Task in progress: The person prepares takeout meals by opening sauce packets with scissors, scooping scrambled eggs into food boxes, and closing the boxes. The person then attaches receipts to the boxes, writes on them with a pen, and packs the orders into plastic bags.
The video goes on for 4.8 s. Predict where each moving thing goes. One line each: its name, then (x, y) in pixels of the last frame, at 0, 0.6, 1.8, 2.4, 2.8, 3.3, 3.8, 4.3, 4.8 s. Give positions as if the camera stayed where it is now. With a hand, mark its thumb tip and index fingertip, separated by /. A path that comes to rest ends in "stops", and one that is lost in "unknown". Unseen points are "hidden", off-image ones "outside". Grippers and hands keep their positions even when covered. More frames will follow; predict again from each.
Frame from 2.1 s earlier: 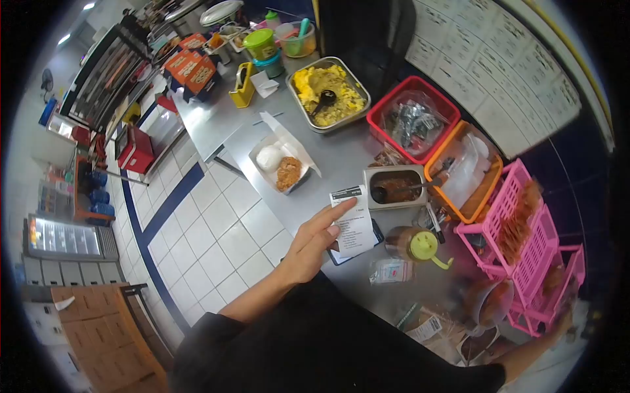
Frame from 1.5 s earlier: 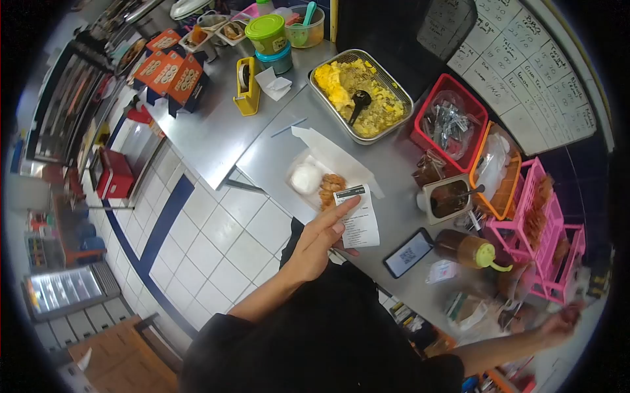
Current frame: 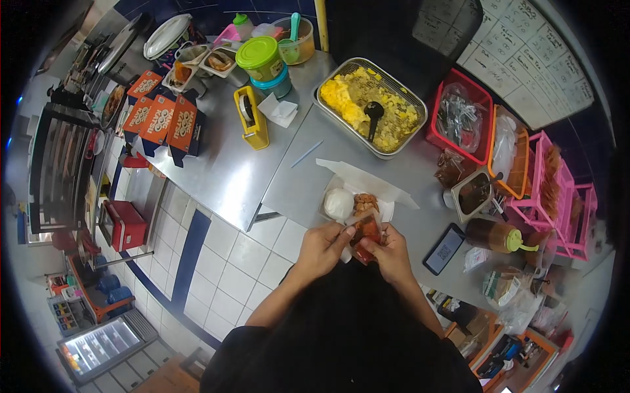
white paper receipt: (348, 248) (376, 267) (360, 262) (322, 241) (298, 227) (297, 210) (277, 181) (257, 160) (291, 138)
brown sauce packet: (366, 238) (383, 232) (362, 246) (356, 188) (356, 188) (356, 188) (356, 188) (356, 188) hidden
small clear packet of dark seasoning: hidden hidden hidden hidden hidden (468, 154) (342, 199) (348, 191) (348, 191)
black serving scoop: (374, 114) (374, 114) (374, 114) (374, 114) (374, 114) (374, 114) (374, 114) (374, 114) (364, 83)
left hand: (352, 231)/(346, 237) (388, 242)/(376, 249) (371, 236)/(362, 241) (344, 186)/(335, 178) (272, 218)/(286, 211) (272, 199)/(288, 192) (254, 166)/(280, 164) (242, 151)/(260, 149) (281, 128)/(289, 135)
right hand: (365, 234)/(367, 228) (394, 221)/(389, 227) (368, 243)/(365, 235) (470, 135)/(471, 128) (443, 122)/(443, 119) (482, 145)/(484, 142) (347, 198)/(347, 194) (353, 114)/(367, 127) (370, 95)/(374, 91)

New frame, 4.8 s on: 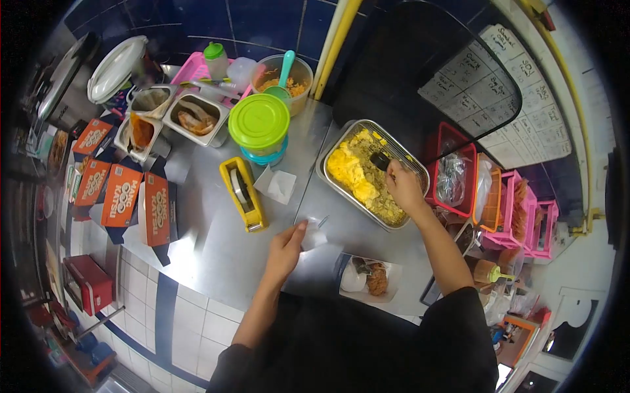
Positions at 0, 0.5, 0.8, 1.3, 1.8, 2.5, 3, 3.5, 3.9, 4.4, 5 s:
white paper receipt: (313, 235) (325, 220) (332, 211) (341, 199) (341, 198) (341, 197) (341, 199) (344, 201) (347, 205) (340, 201) (343, 199)
black serving scoop: (381, 162) (357, 156) (360, 157) (374, 175) (406, 186) (388, 184) (391, 208) (430, 217) (395, 294) (419, 293) (395, 212)
left hand: (303, 227)/(305, 227) (333, 179)/(332, 189) (333, 178)/(332, 189) (332, 178)/(329, 187) (333, 179)/(329, 186) (332, 179)/(329, 188) (330, 178)/(329, 186) (335, 179)/(330, 184) (337, 180)/(332, 184) (330, 176)/(327, 178) (334, 179)/(332, 182)
right hand: (388, 177)/(393, 172) (375, 171)/(372, 166) (378, 173)/(375, 169) (388, 190)/(384, 187) (408, 199)/(413, 196) (396, 196)/(396, 191) (394, 217)/(399, 213) (435, 225)/(441, 226) (387, 305)/(393, 305) (418, 303)/(422, 304) (397, 221)/(399, 217)

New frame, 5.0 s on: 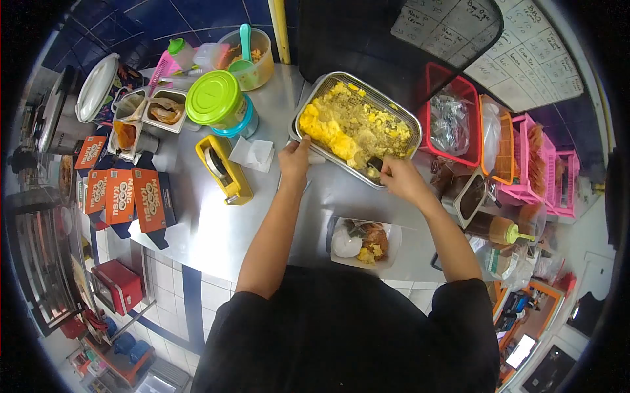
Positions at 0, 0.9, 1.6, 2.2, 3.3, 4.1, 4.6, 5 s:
white paper receipt: (315, 157) (316, 157) (311, 155) (302, 179) (336, 259) stops
black serving scoop: (376, 165) (376, 162) (381, 255) (392, 163) stops
left hand: (308, 138)/(309, 142) (307, 138)/(308, 142) (307, 137)/(307, 139) (294, 173)/(293, 168) (322, 246)/(311, 222) (331, 243)/(330, 225) (353, 243)/(340, 236) (347, 258)/(367, 225)
right hand: (384, 175)/(386, 171) (386, 166)/(391, 166) (379, 272)/(386, 270) (446, 206)/(457, 199) (432, 256)/(437, 250) (398, 264)/(401, 245) (395, 245)/(391, 237) (381, 270)/(379, 241)

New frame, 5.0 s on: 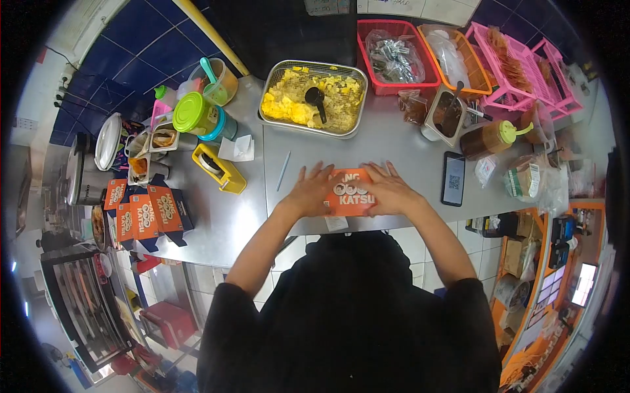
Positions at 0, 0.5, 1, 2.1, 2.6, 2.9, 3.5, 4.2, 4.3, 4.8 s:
white paper receipt: (337, 222) (337, 222) (337, 222) (337, 222) (325, 205) (336, 179) (373, 188) (376, 189) stops
orange Mang Katsu meal box: (349, 192) (346, 189) (342, 188) (341, 185) (366, 182) (366, 193) (363, 194) stops
left hand: (331, 207)/(338, 168) (328, 205)/(330, 177) (218, 174)/(223, 175) (341, 204)/(328, 209) (326, 203)/(311, 197) (338, 179)/(337, 171) (249, 174)/(232, 178) (230, 192)/(233, 191) (231, 194)/(234, 195) (387, 172)/(387, 165)
right hand: (370, 209)/(354, 178) (364, 211)/(349, 189) (357, 209)/(346, 189) (355, 206)/(346, 181) (365, 213)/(372, 182) (382, 207)/(387, 193) (378, 202)/(387, 178) (377, 204)/(392, 175) (377, 204)/(392, 176) (379, 205)/(396, 173)

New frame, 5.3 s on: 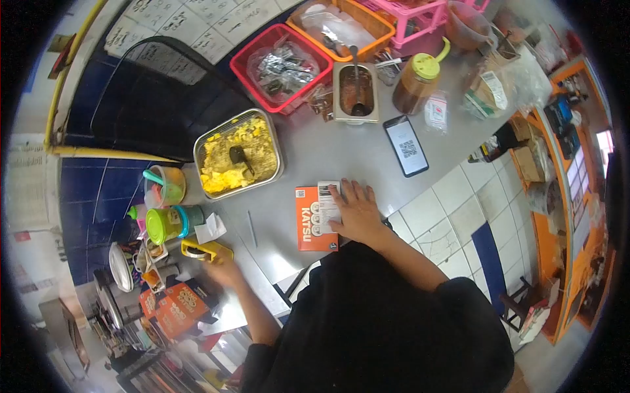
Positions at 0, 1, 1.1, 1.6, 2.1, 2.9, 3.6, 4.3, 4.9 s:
light blue pen: (252, 228) (252, 228) (252, 228) (251, 226) (276, 219) (310, 244) (314, 239) (309, 250) (309, 242)
left hand: (219, 248)/(206, 253) (298, 245)/(297, 234) (330, 235)/(326, 222) (253, 232)/(239, 238) (278, 232)/(283, 226) (315, 227)/(314, 224) (320, 222)/(319, 222) (312, 236)/(314, 235) (318, 231)/(315, 230)
right hand: (334, 222)/(334, 186) (336, 221)/(330, 215) (338, 220)/(331, 215) (333, 238)/(329, 218) (335, 218)/(331, 190) (335, 221)/(326, 194) (340, 222)/(326, 196) stops

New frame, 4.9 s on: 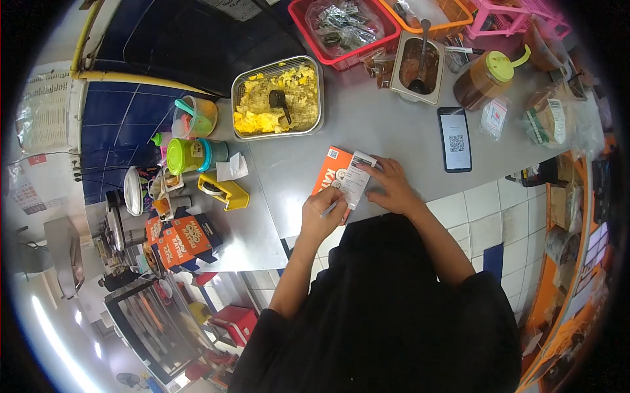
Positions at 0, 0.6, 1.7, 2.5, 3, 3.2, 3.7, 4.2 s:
white paper receipt: (356, 179) (370, 162) hidden (391, 116) stops
orange Mang Katsu meal box: (342, 183) (349, 171) (384, 138) stops
light blue pen: (330, 207) hidden hidden (325, 149) stops
small white, orange and green snack box: hidden hidden (171, 258) (198, 270) (283, 203) (283, 203) (291, 224) (289, 206)
left hand: (343, 200)/(339, 197) (296, 168)/(286, 175) (172, 265)/(174, 263) (182, 283)/(184, 275) (271, 185)/(270, 178) (271, 190)/(257, 176) (282, 245)/(277, 229) (291, 226)/(277, 192)
right hand: (371, 196)/(362, 166) (333, 210)/(328, 197) (221, 281)/(218, 274) (267, 245)/(267, 234) (279, 191)/(296, 162) (285, 188)/(291, 159) (315, 230)/(303, 218) (308, 216)/(311, 199)

